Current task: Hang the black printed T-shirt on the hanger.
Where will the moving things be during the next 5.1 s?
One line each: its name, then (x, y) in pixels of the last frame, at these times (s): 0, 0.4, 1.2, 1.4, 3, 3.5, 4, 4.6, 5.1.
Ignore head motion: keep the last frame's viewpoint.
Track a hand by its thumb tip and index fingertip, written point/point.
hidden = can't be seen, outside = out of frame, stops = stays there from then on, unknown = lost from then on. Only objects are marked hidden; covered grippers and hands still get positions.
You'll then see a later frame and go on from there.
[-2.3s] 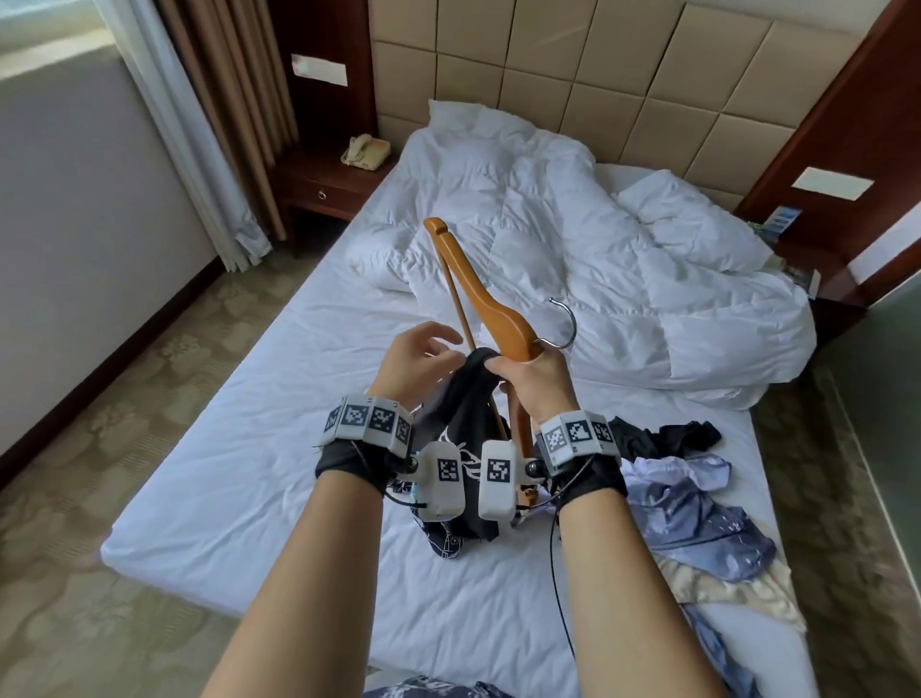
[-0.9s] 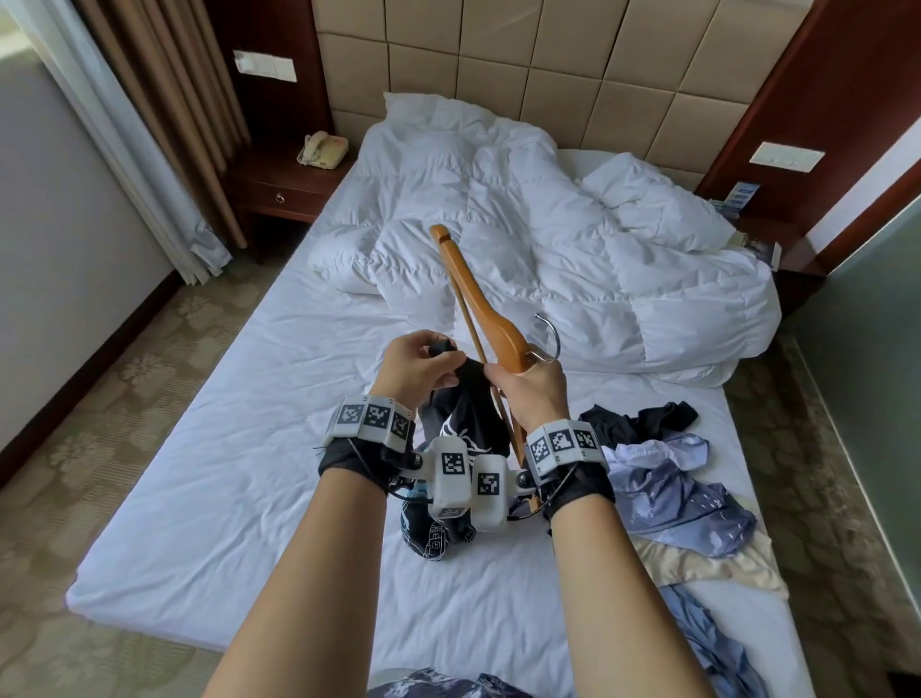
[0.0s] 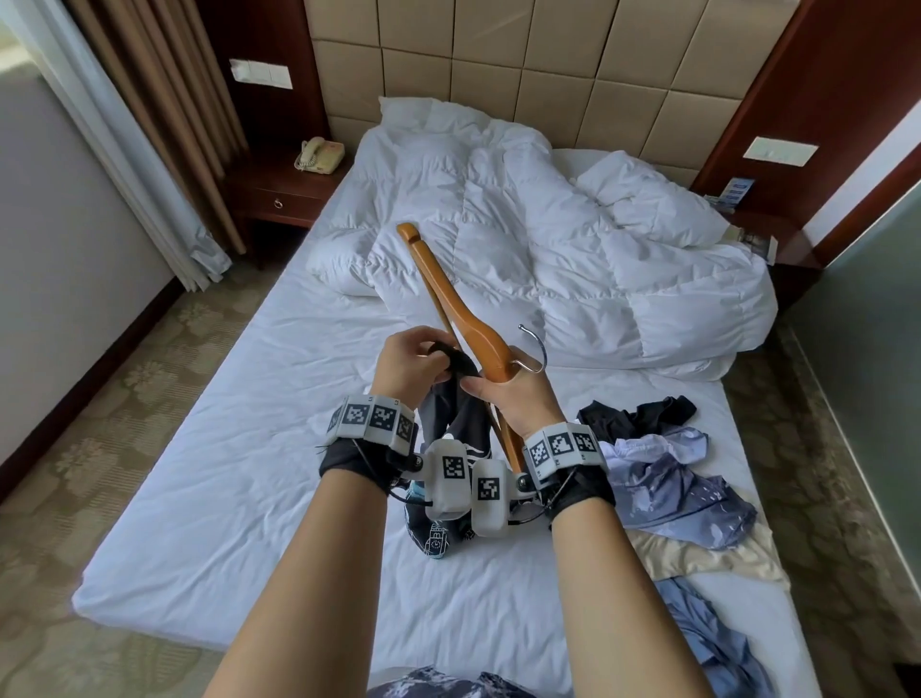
black printed T-shirt: (453, 432) (457, 461) (504, 382) (538, 368) (646, 356) (607, 353) (567, 351) (588, 354) (604, 372)
wooden hanger: (488, 350) (507, 355) (566, 184) (599, 148) (868, 164) outside outside (907, 121) (854, 95)
left hand: (444, 359)/(454, 352) (464, 336)/(465, 343) (517, 179)/(555, 181) (580, 167)/(580, 165) unknown
right hand: (466, 382)/(484, 371) (484, 385)/(499, 371) (558, 224)/(569, 219) (590, 181)/(597, 176) (815, 206)/(829, 215) outside/(870, 159) outside/(905, 160) outside/(884, 144) (897, 32)/(838, 98)

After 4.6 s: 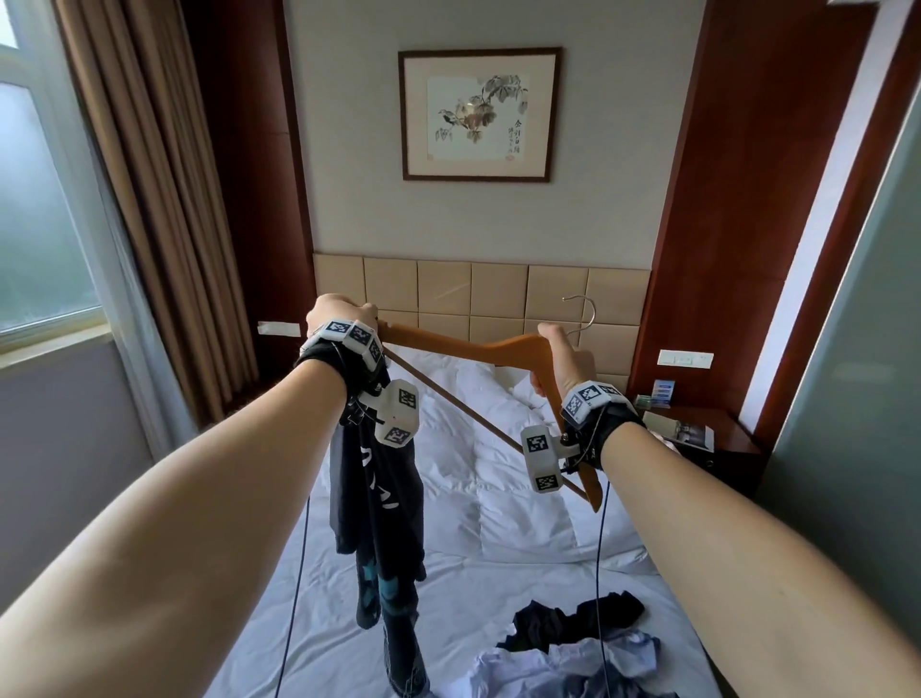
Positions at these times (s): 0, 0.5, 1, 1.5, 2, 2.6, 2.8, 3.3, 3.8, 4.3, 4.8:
black printed T-shirt: (381, 511) (399, 527) (437, 474) (451, 493) (415, 482) (386, 464) (370, 458) (354, 439) (338, 436) (326, 439) (312, 437)
wooden hanger: (531, 354) (481, 345) (467, 322) (475, 325) (450, 325) (418, 316) (405, 312) (367, 297) (321, 279) (294, 279) (300, 290)
left hand: (371, 309)/(371, 320) (417, 344)/(414, 348) (448, 301)/(445, 311) (499, 295)/(456, 323) (480, 308)/(446, 333) (447, 294)/(409, 312) (430, 296)/(406, 309) (378, 277)/(370, 290) (330, 266)/(309, 280) (303, 264)/(283, 283) (311, 273)/(295, 295)
right hand: (541, 323)/(531, 365) (476, 321)/(483, 346) (461, 352)/(463, 331) (463, 347)/(468, 344) (444, 352)/(439, 334) (438, 328)/(432, 347) (440, 337)/(426, 336) (441, 343)/(446, 357) (469, 363)/(476, 365) (472, 367)/(477, 363) (427, 347)/(431, 358)

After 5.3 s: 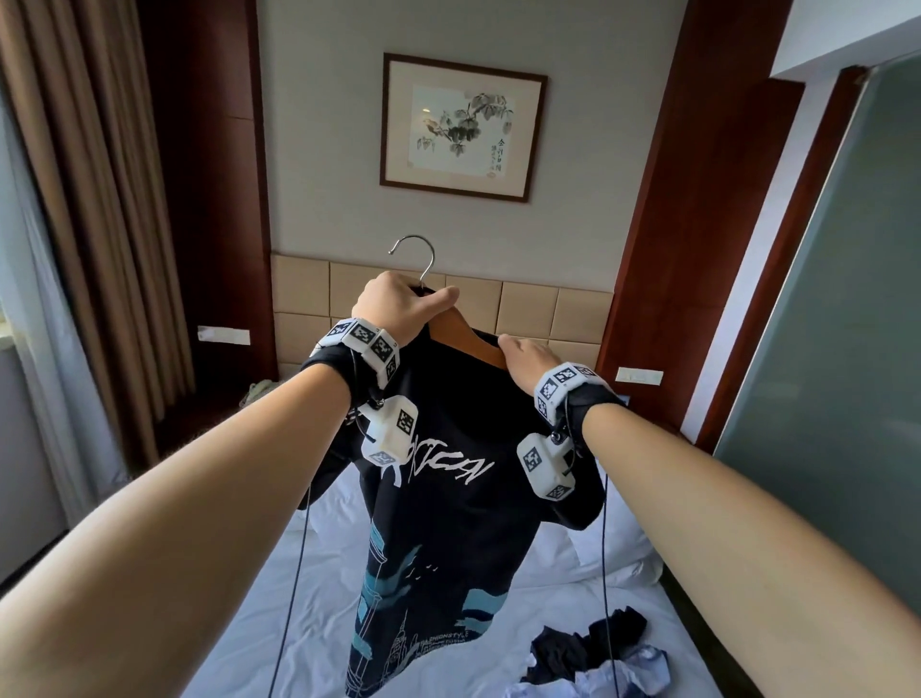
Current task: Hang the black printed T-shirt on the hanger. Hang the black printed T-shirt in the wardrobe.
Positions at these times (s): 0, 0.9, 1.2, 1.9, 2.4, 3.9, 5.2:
black printed T-shirt: (446, 489) (488, 490) (468, 486) (457, 471) (470, 480) (461, 479) (580, 554)
wooden hanger: (435, 312) (493, 303) (504, 300) (535, 309) (548, 310) (482, 277) (640, 343)
left hand: (457, 288)/(425, 315) (463, 278)/(443, 321) (416, 311)/(405, 341) (371, 318)/(373, 324) (352, 337)/(349, 341) (460, 295)/(436, 301) (607, 374)/(597, 367)
right hand: (513, 334)/(505, 358) (505, 332)/(519, 318) (518, 325)/(535, 315) (547, 341)/(559, 330) (556, 342)/(568, 332) (574, 314)/(557, 343) (688, 396)/(695, 390)

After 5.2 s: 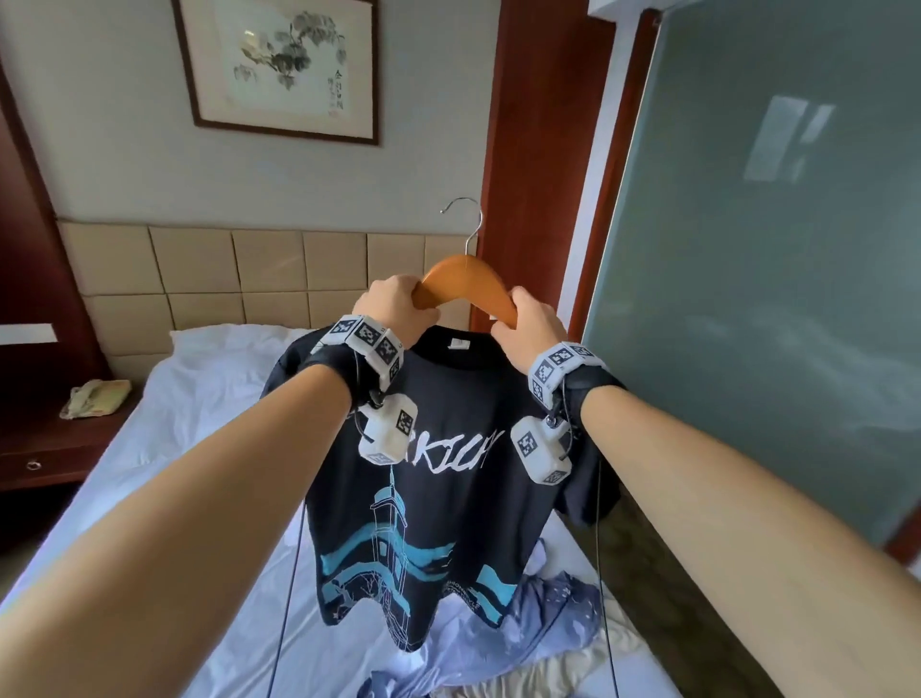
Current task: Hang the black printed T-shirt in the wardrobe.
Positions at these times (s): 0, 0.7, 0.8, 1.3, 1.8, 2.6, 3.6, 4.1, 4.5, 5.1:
black printed T-shirt: (432, 482) outside outside outside outside outside outside outside outside outside
wooden hanger: (463, 279) outside outside outside outside outside outside outside outside hidden
left hand: (437, 313)/(428, 308) outside outside outside outside outside outside outside outside unknown
right hand: (509, 322)/(514, 317) outside outside outside outside outside outside outside outside unknown

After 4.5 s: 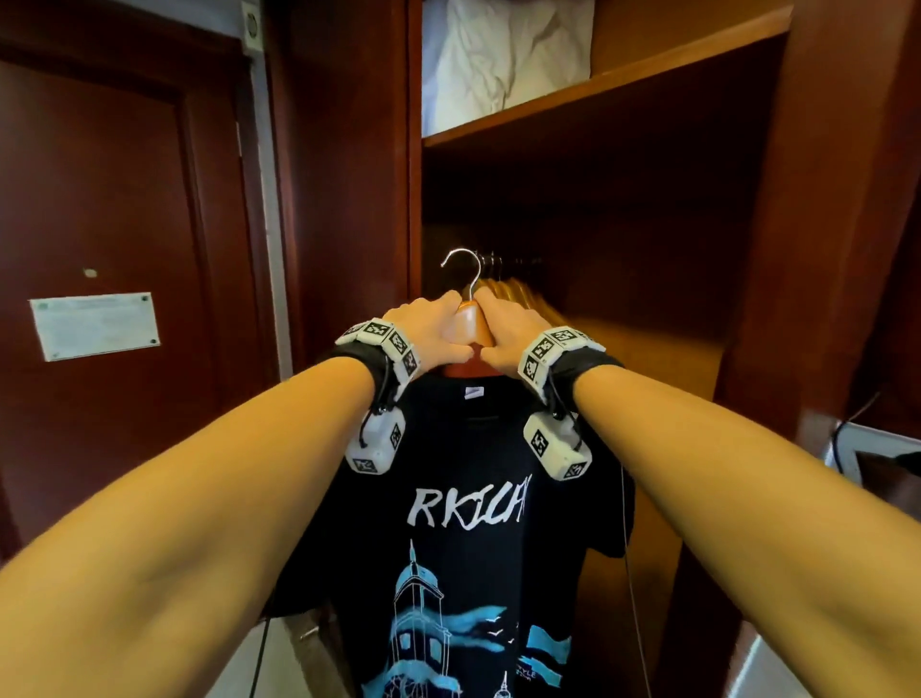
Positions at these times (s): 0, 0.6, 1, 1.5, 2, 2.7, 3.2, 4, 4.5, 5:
black printed T-shirt: (458, 540) (555, 494) (600, 497) (610, 495) (616, 484) (596, 459) (599, 472) (588, 417) (572, 387) (566, 383)
wooden hanger: (468, 324) (557, 350) (586, 361) (600, 372) (585, 372) (560, 343) (572, 355) (537, 313) (516, 276) (507, 282)
left hand: (477, 353)/(453, 323) (508, 327)/(499, 332) (538, 329)/(538, 317) (553, 334)/(545, 339) (534, 348)/(522, 348) (536, 333)/(536, 333) (532, 338)/(536, 337) (515, 284)/(518, 283) (495, 270)/(490, 251) (495, 268)/(490, 250)
right hand: (486, 354)/(481, 312) (574, 372)/(568, 339) (607, 380)/(593, 353) (613, 393)/(602, 357) (597, 390)/(589, 364) (567, 363)/(564, 337) (573, 377)/(579, 358) (535, 326)/(545, 307) (515, 284)/(522, 266) (507, 288)/(511, 274)

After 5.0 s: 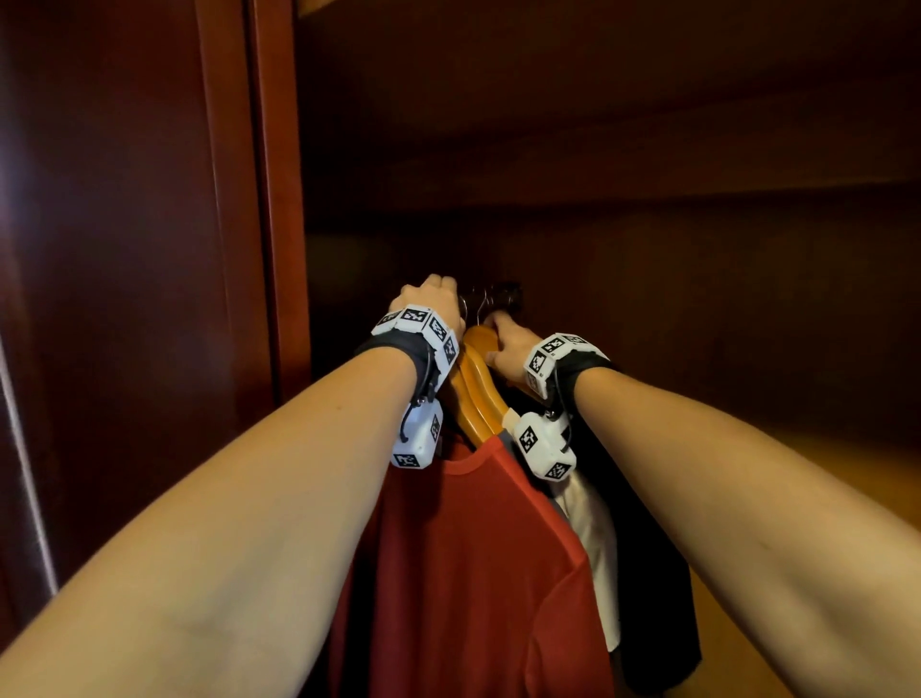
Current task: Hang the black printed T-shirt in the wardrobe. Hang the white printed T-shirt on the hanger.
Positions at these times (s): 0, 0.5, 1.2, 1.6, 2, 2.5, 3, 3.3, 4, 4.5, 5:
black printed T-shirt: (645, 561) (625, 546) (638, 597) hidden hidden hidden hidden hidden hidden hidden hidden
wooden hanger: hidden hidden hidden (501, 347) (491, 350) (494, 347) (517, 328) (569, 330) (836, 574) outside hidden
left hand: (457, 317)/(443, 285) (464, 323)/(444, 283) (520, 402)/(512, 383) (501, 415)/(485, 398) (502, 414)/(490, 393) (512, 412)/(495, 404) (526, 383)/(522, 376) (566, 331)/(533, 322) outside outside unknown
right hand: (481, 355)/(483, 327) (492, 360)/(478, 330) (545, 411)/(546, 410) (521, 436)/(534, 414) (530, 419)/(541, 402) (547, 396)/(555, 393) (585, 383)/(593, 375) (666, 408)/(669, 394) outside/(915, 663) outside unknown

